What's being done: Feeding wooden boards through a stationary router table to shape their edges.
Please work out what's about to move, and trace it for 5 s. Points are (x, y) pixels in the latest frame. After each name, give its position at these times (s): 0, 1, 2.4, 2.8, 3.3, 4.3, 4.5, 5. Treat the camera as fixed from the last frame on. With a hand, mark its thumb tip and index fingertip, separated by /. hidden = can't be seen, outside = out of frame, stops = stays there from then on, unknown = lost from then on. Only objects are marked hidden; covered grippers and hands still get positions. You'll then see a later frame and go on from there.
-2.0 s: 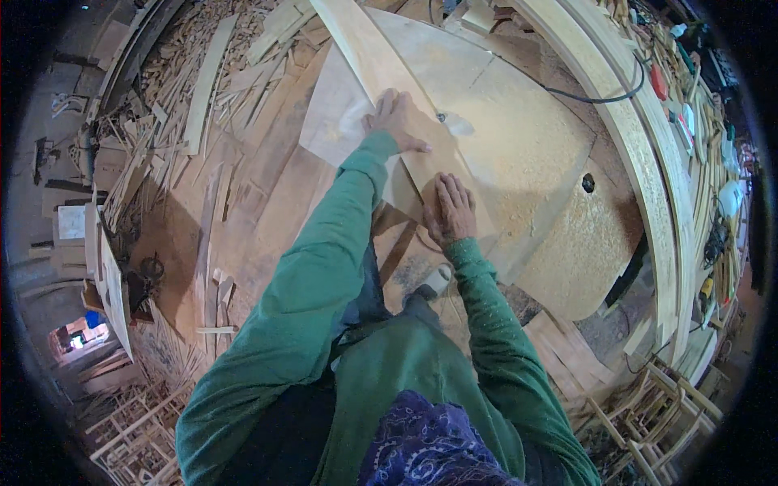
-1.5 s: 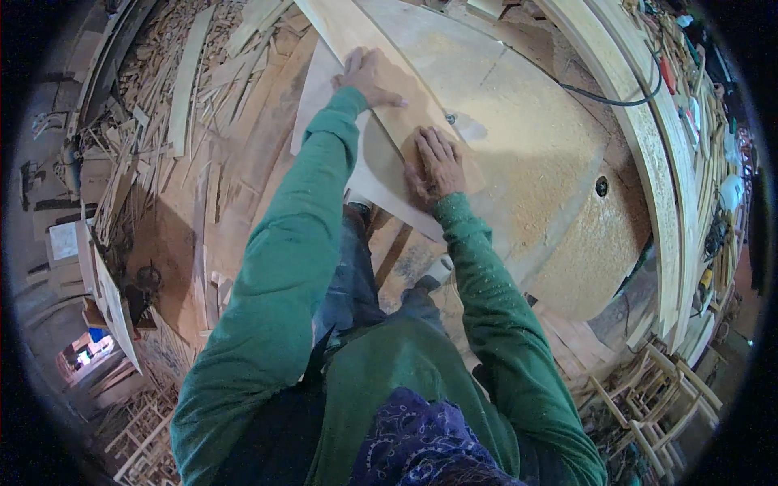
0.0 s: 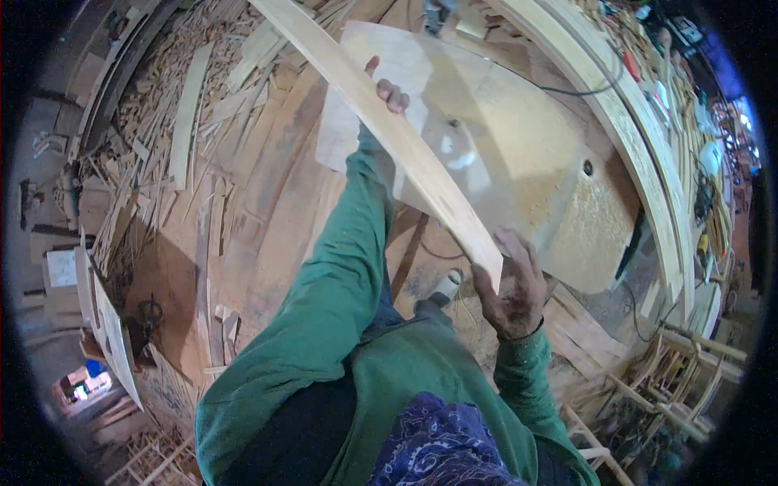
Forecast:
light wooden board: (383, 122) (617, 377) hidden hidden hidden hidden hidden hidden
light wooden board: (611, 112) (611, 112) (611, 112) (588, 101) (598, 113) (559, 290) (566, 297) (553, 266)
left hand: (356, 79)/(376, 58) (613, 379)/(600, 385) (484, 317)/(481, 309) (427, 306)/(423, 298) (410, 315)/(406, 305) (562, 295)/(567, 292) (561, 319)/(564, 316) (569, 278)/(583, 281)
right hand: (478, 270)/(506, 228) (521, 396)/(538, 405) (617, 302)/(633, 305) (625, 185)/(646, 165) (633, 187)/(646, 162) (542, 378)/(539, 369) (543, 373)/(547, 362) (519, 356)/(511, 359)

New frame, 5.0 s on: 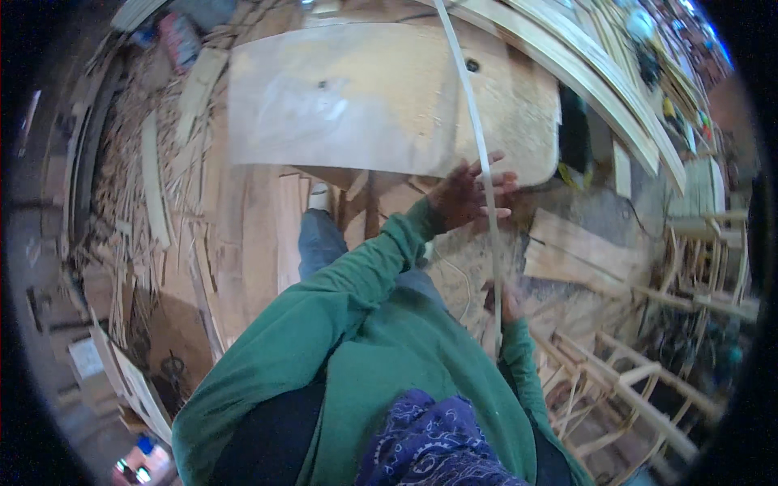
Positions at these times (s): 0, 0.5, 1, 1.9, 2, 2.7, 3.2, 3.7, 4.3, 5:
light wooden board: (487, 176) (415, 211) (419, 217) (407, 195) (407, 194) (399, 179) (391, 164) (374, 150) (340, 125) (316, 112)
left hand: (467, 163)/(499, 166) (406, 213)/(416, 209) (399, 203)/(408, 205) (357, 136)/(332, 113) (357, 134)/(330, 111) (359, 129)/(321, 103) (340, 113)/(300, 93) (324, 105)/(289, 84) (299, 88)/(267, 73) (333, 108)/(289, 93)
right hand: (495, 284)/(490, 291) (497, 327)/(503, 297) (483, 309)/(495, 267) (483, 290)/(488, 245) (482, 288)/(488, 243) (478, 274)/(480, 229) (458, 251)/(462, 205) (414, 214)/(418, 178) (377, 180)/(381, 145) (342, 140)/(338, 112)

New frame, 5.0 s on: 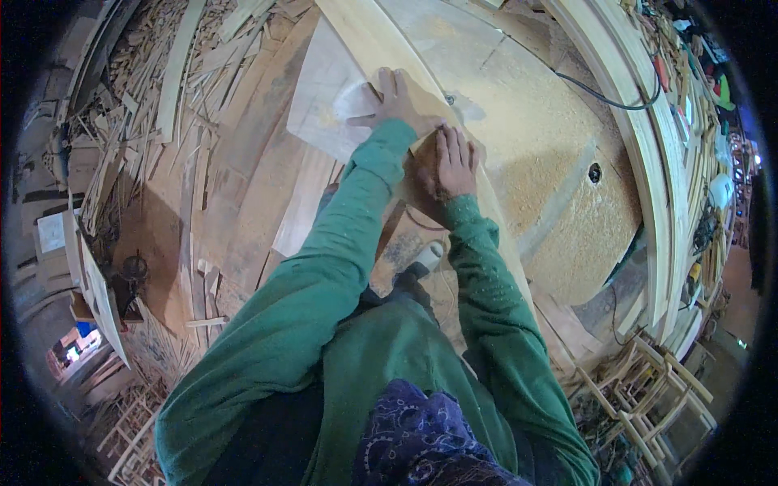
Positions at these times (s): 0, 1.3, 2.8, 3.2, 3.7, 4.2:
light wooden board: (425, 128) (418, 113) (401, 91) (363, 54) (336, 31) (307, 38)
left hand: (441, 124)/(395, 71) (394, 60)/(359, 21) (402, 78)/(355, 35) (348, 27)/(314, 23) (306, 11)/(308, 11) (257, 5)/(268, 4)
right hand: (430, 163)/(443, 131) (444, 211)/(457, 174) (442, 193)/(447, 165) (415, 150)/(418, 121) (388, 116)/(390, 88) (346, 145)/(344, 111)

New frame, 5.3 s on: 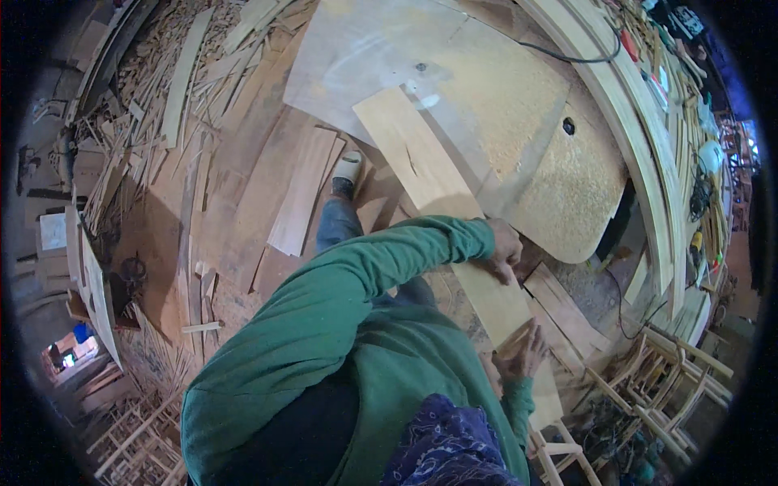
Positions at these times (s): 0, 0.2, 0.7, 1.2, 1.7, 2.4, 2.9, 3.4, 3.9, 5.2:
light wooden board: (472, 249) (472, 253) (464, 230) (463, 225) (459, 223) (466, 209) (460, 186) (444, 157) (428, 131) (418, 111)
left hand: (499, 283)/(501, 267) (486, 212)/(490, 184) (443, 154)/(412, 102) (445, 149)/(416, 96) (444, 152)/(415, 97) (443, 137)/(415, 85) (422, 101)/(393, 55) (409, 85)/(382, 41) (390, 62)/(365, 26) (412, 93)/(370, 52)
right hand: (496, 354)/(538, 322) (490, 348)/(531, 318) (484, 341)/(522, 312) (501, 328)/(517, 310) (493, 334)/(510, 316) (489, 329)/(526, 296) (481, 299)/(522, 263) (454, 238)/(482, 202) (441, 199)/(468, 164) (465, 231)/(491, 198)

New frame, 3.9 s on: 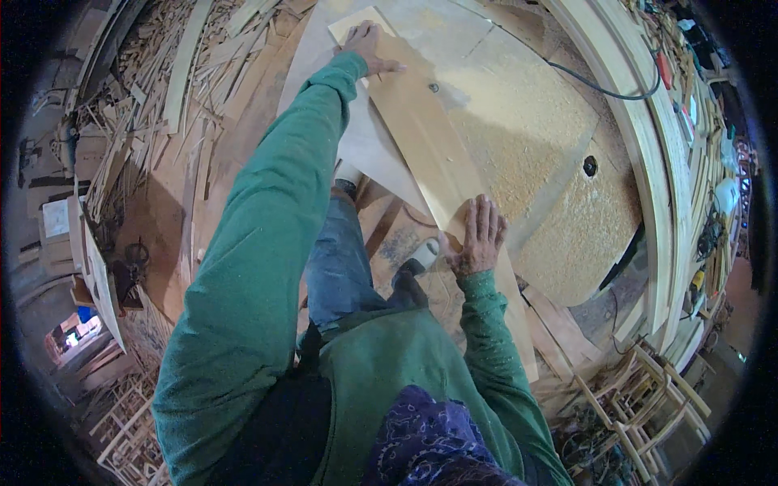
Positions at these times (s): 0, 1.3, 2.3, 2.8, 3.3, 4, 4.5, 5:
light wooden board: (435, 158) (426, 136) (404, 101) (407, 108) (389, 84) (361, 44) (337, 24) (305, 39)
left hand: (399, 70)/(372, 25) (422, 111)/(377, 59) (409, 96)/(371, 44) (427, 112)/(379, 58) (405, 84)/(362, 37) (344, 12)/(326, 9) (315, 6)/(312, 3) (279, 14)/(284, 15)
right hand: (442, 234)/(475, 201) (464, 268)/(495, 239) (415, 166)/(446, 132) (444, 216)/(464, 185) (430, 194)/(445, 161) (392, 127)/(404, 96) (371, 97)/(383, 68) (341, 121)/(351, 86)

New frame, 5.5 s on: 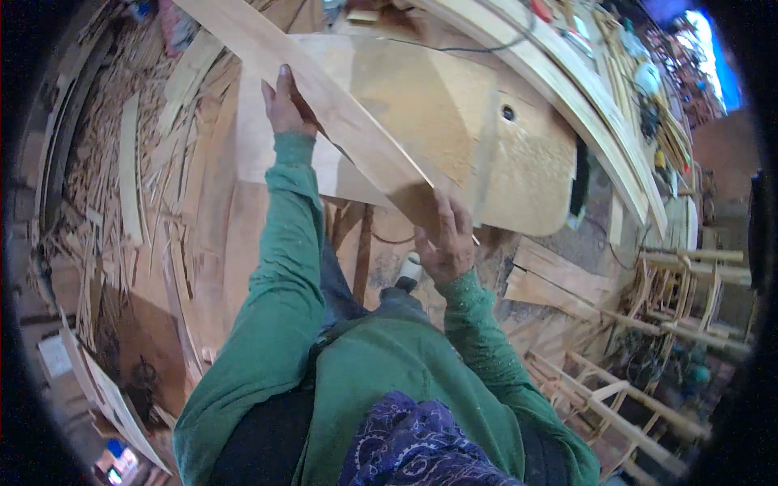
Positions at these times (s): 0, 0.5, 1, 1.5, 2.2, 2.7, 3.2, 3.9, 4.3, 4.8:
light wooden board: (328, 107) (569, 202) (567, 327) (528, 330) (593, 281) stops
light wooden board: (569, 91) (569, 91) (569, 91) (569, 91) (569, 91) (569, 91) (542, 66) (537, 63) (555, 88) (548, 163)
left hand: (286, 71)/(275, 61) (590, 211)/(589, 187) (502, 334)/(507, 322) (460, 292)/(454, 284) (507, 236)/(504, 206) (499, 189)/(488, 131) (497, 194)/(487, 133) unknown
right hand: (420, 230)/(437, 191) (516, 324)/(524, 316) (516, 351)/(511, 355) (500, 342)/(485, 350) (577, 265)/(580, 263) (581, 162)/(604, 153) (585, 119)/(608, 99) (587, 129)/(600, 98) (552, 177)/(577, 146) (526, 278)/(552, 258)

